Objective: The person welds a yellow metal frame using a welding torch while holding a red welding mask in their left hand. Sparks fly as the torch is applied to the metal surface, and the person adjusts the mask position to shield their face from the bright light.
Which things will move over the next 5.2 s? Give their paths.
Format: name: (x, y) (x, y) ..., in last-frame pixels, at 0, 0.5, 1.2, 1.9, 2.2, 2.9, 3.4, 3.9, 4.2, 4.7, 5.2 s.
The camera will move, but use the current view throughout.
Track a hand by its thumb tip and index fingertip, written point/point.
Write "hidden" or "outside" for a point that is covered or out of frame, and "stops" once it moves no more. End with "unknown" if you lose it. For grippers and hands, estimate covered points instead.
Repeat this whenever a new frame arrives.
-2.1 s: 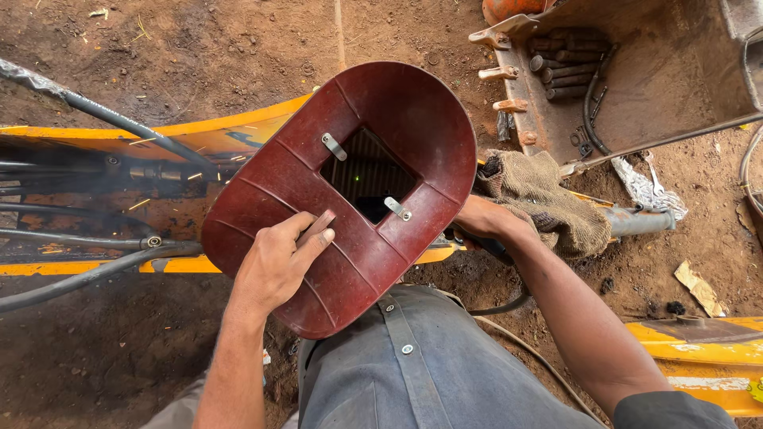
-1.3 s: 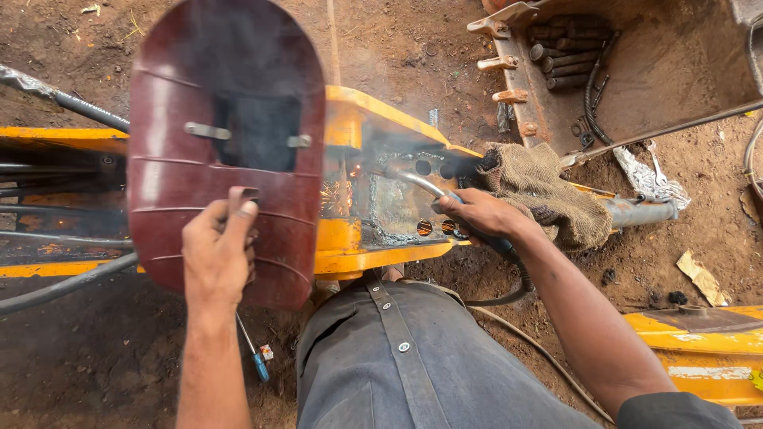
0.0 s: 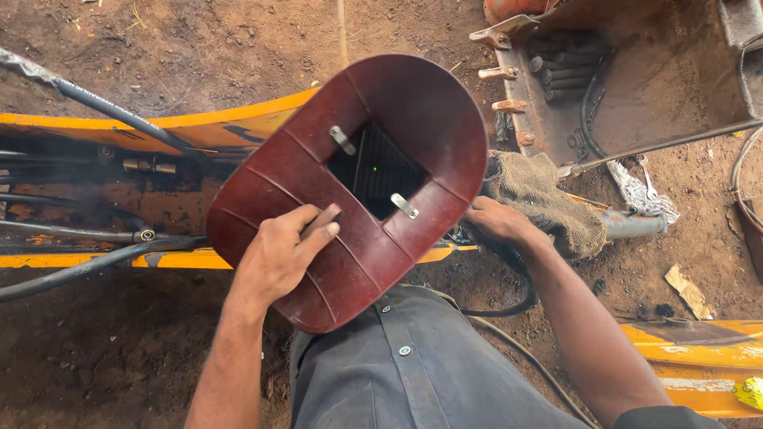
red welding mask: (347, 193) (351, 196) (262, 143) (310, 163) (347, 185) (304, 159) (129, 157) (154, 171) (127, 233) (234, 340) (278, 375)
welding torch: (479, 232) (479, 236) (469, 211) (471, 214) (481, 232) (472, 218) (489, 186) (481, 165) (505, 109) (566, 100) (543, 126)
left hand: (334, 224)/(320, 229) (338, 227)/(321, 235) (274, 186)/(274, 206) (300, 202)/(291, 207) (331, 214)/(314, 218) (301, 191)/(294, 188) (175, 200)/(187, 222) (199, 217)/(209, 238) (176, 261)/(200, 285) (292, 351)/(305, 358) (318, 376)/(333, 378)
right hand: (454, 205)/(459, 219) (453, 208)/(463, 228) (449, 196)/(445, 208) (447, 199)/(450, 215) (448, 203)/(462, 227) (446, 203)/(448, 216) (476, 177)/(472, 185) (451, 161)/(464, 156) (472, 104)/(484, 88) (553, 80)/(545, 77) (522, 123)/(510, 104)

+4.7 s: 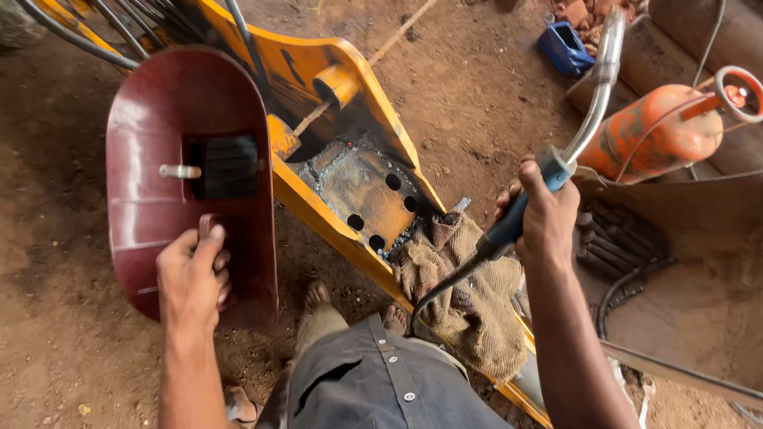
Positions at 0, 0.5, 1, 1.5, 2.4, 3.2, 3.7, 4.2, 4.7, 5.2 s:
red welding mask: (192, 187) (200, 256) (190, 279) (195, 282) (188, 278) (311, 152) (355, 155) (353, 158) (233, 158) (221, 163)
welding torch: (534, 188) (502, 192) (543, 137) (474, 125) (433, 173) (424, 179) (436, 202) (436, 202) (417, 178) (417, 177)
left hand: (219, 229)/(223, 245) (224, 282)/(233, 297) (224, 301)/(234, 314) (238, 308)/(245, 327) (241, 302)/(250, 309) (320, 171)/(325, 197) (356, 173)/(354, 181) (354, 176)/(352, 189) (260, 174)/(280, 192) (244, 184)/(265, 201)
right hand: (525, 163)/(526, 165) (480, 172)/(488, 168) (561, 111)/(546, 113) (454, 158)/(472, 113) (436, 142)/(418, 179) (418, 149)/(409, 176) (404, 168)/(405, 178) (404, 170)/(404, 181) (411, 148)/(402, 179) (410, 147)/(402, 178)

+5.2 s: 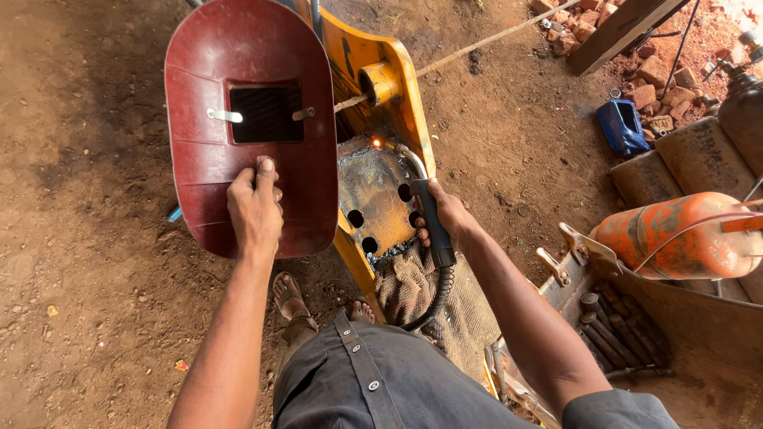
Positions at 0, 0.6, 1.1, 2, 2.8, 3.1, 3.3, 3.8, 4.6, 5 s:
red welding mask: (252, 129) (279, 135) (362, 171) (309, 146) (308, 148) (349, 166) (358, 173) (332, 161) (316, 153) (359, 171)
welding torch: (429, 212) (428, 211) (436, 229) (430, 210) (429, 211) (432, 219) (435, 230) (429, 211) (427, 211) (434, 230)
left hand: (265, 156)/(278, 180) (289, 162)/(296, 186) (355, 188)/(348, 205) (310, 169)/(313, 187) (311, 171)/(314, 193) (342, 183)/(337, 209) (351, 188)/(340, 211) (329, 181)/(327, 208) (315, 175)/(318, 197) (352, 189)/(344, 208)

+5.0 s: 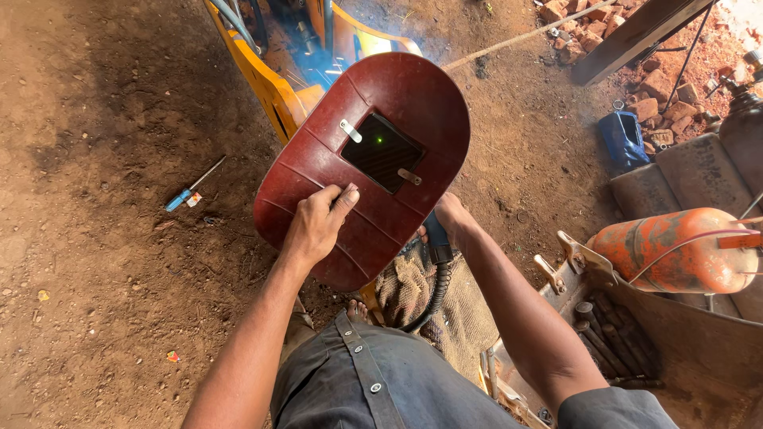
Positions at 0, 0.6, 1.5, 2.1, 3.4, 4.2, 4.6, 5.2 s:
red welding mask: (362, 170) (349, 167) (317, 146) (355, 168) (297, 148) (368, 175) (353, 171) (277, 144)
welding torch: (435, 231) (434, 219) (429, 212) (435, 226) (430, 210) (437, 238) (434, 224) (432, 211)
left hand: (356, 189)/(347, 207) (343, 186)/(336, 211) (313, 172)/(317, 195) (348, 188)/(338, 216) (299, 175)/(306, 199) (360, 192)/(351, 217) (346, 188)/(341, 214) (284, 172)/(297, 197)

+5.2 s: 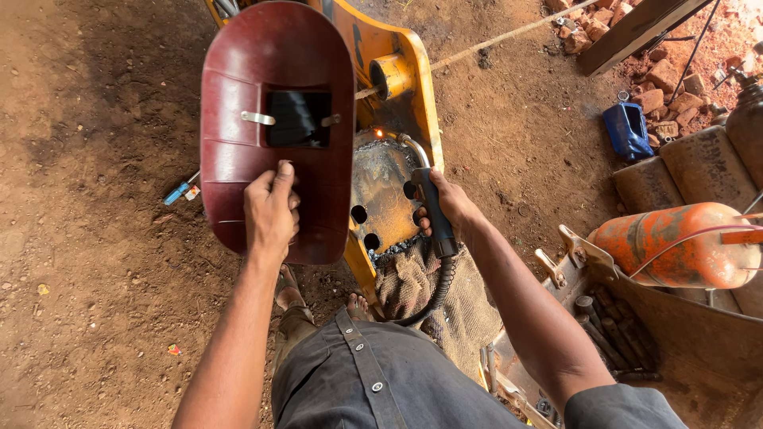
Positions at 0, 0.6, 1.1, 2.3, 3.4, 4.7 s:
red welding mask: (278, 133) (360, 162) (357, 161) (264, 106) (403, 152) (405, 147)
welding torch: (433, 204) (439, 220) (439, 217) (445, 221) (485, 285) (487, 282)
left hand: (284, 163)/(297, 189) (354, 181)/(347, 205) (352, 180)/(344, 208) (273, 147)/(282, 171) (389, 170)/(379, 188) (391, 166)/(379, 189)
right hand: (438, 171)/(418, 195) (440, 171)/(421, 197) (438, 171)/(422, 196) (450, 194)/(433, 217) (490, 256)/(475, 272) (490, 254)/(476, 265)

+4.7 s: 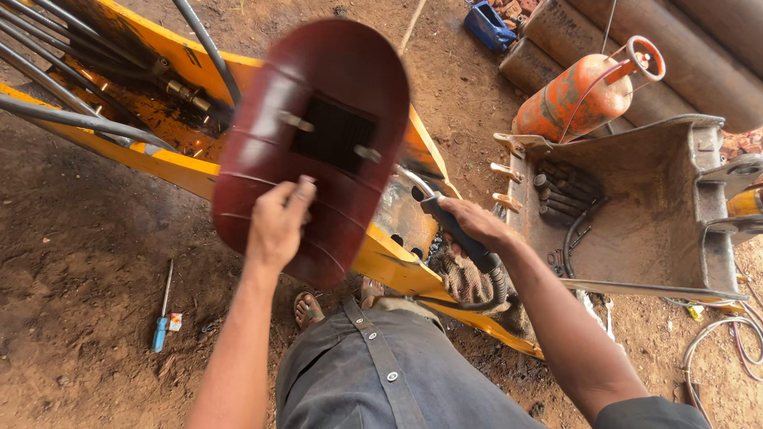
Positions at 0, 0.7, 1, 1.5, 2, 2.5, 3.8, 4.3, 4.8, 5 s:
red welding mask: (311, 153) (197, 149) (205, 138) (289, 174) (313, 193) (253, 151) (309, 187) (304, 188) (232, 150) (227, 151)
welding torch: (453, 225) (429, 215) (429, 222) (430, 227) (443, 238) (434, 227) (438, 237) (433, 234) (432, 222) (431, 223)
left hand: (309, 180)/(311, 205) (207, 185)/(225, 211) (213, 179)/(226, 204) (278, 197)/(271, 220) (299, 211)/(293, 214) (251, 178)/(258, 201) (297, 208)/(285, 220) (294, 209)/(283, 225) (234, 183)/(243, 209) (228, 182)/(239, 209)
right hand: (442, 200)/(436, 215) (413, 186)/(413, 218) (413, 196)/(411, 226) (414, 200)/(414, 226) (423, 207)/(416, 223) (419, 198)/(414, 225) (409, 199)/(415, 224) (407, 193)/(416, 226) (418, 195)/(417, 224) (418, 197)/(414, 225)

